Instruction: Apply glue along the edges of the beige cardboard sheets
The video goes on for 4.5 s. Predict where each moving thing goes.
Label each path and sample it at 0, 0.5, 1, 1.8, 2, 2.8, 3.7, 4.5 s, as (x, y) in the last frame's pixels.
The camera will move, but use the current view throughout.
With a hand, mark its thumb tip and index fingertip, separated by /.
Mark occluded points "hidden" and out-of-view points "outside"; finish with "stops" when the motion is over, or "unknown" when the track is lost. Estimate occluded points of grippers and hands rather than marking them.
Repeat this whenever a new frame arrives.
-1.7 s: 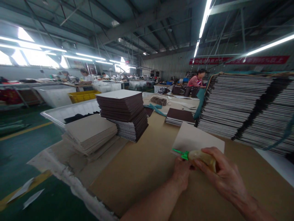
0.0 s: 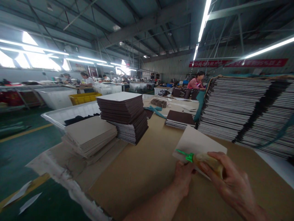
glue bottle with green nozzle: (208, 163) (204, 168) (204, 166) (205, 164) (205, 164) (210, 156) (209, 153) (213, 148)
right hand: (203, 165)/(206, 159) (203, 168)/(204, 160) (204, 168)/(204, 161) (203, 170)/(203, 160) (201, 169)/(202, 160) (206, 161)/(209, 151) (208, 153)/(209, 145) (208, 150)/(211, 145)

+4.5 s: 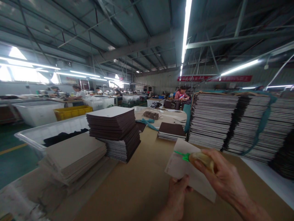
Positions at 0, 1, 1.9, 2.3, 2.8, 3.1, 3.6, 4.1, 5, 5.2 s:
glue bottle with green nozzle: (201, 161) (204, 149) (207, 150) (208, 150) (218, 155) (220, 155) (235, 161) (241, 165) (245, 166) (260, 174)
right hand: (196, 164)/(199, 158) (200, 149)/(204, 143) (203, 149)/(207, 144) (206, 150)/(210, 145) (213, 153)/(217, 149) (218, 154)/(221, 150) (229, 158)/(233, 157) (237, 163)/(241, 161) (241, 165)/(244, 161) (254, 171)/(258, 171)

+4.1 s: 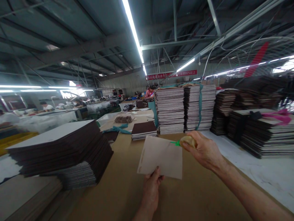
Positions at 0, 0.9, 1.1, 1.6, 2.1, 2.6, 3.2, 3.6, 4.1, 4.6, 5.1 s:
glue bottle with green nozzle: (187, 142) (189, 142) (198, 144) (201, 145) (201, 145) (203, 145) (201, 145) (206, 147) (203, 155) (204, 159) (204, 160)
right hand: (185, 142)/(187, 139) (186, 142)/(189, 138) (194, 143)/(197, 141) (196, 144)/(200, 142) (198, 144)/(201, 142) (199, 144)/(202, 139) (197, 146)/(200, 142) (203, 147)/(207, 142) (199, 155)/(203, 150) (198, 159)/(202, 154) (200, 162)/(202, 156)

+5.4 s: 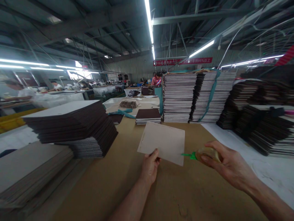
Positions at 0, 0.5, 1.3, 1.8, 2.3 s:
glue bottle with green nozzle: (207, 155) (208, 154) (208, 166) (208, 162) (209, 166)
right hand: (201, 154)/(203, 147) (204, 157)/(207, 149) (205, 166)/(205, 157) stops

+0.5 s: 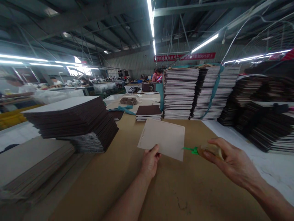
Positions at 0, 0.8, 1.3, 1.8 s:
glue bottle with green nozzle: (209, 151) (209, 162) (209, 159) (210, 162)
right hand: (205, 153)/(208, 146) (206, 162)/(206, 154) stops

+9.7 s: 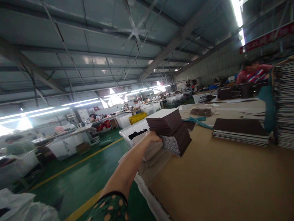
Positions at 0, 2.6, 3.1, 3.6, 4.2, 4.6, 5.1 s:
beige cardboard sheet: hidden (146, 130) (283, 191) outside outside (272, 159) (280, 166)

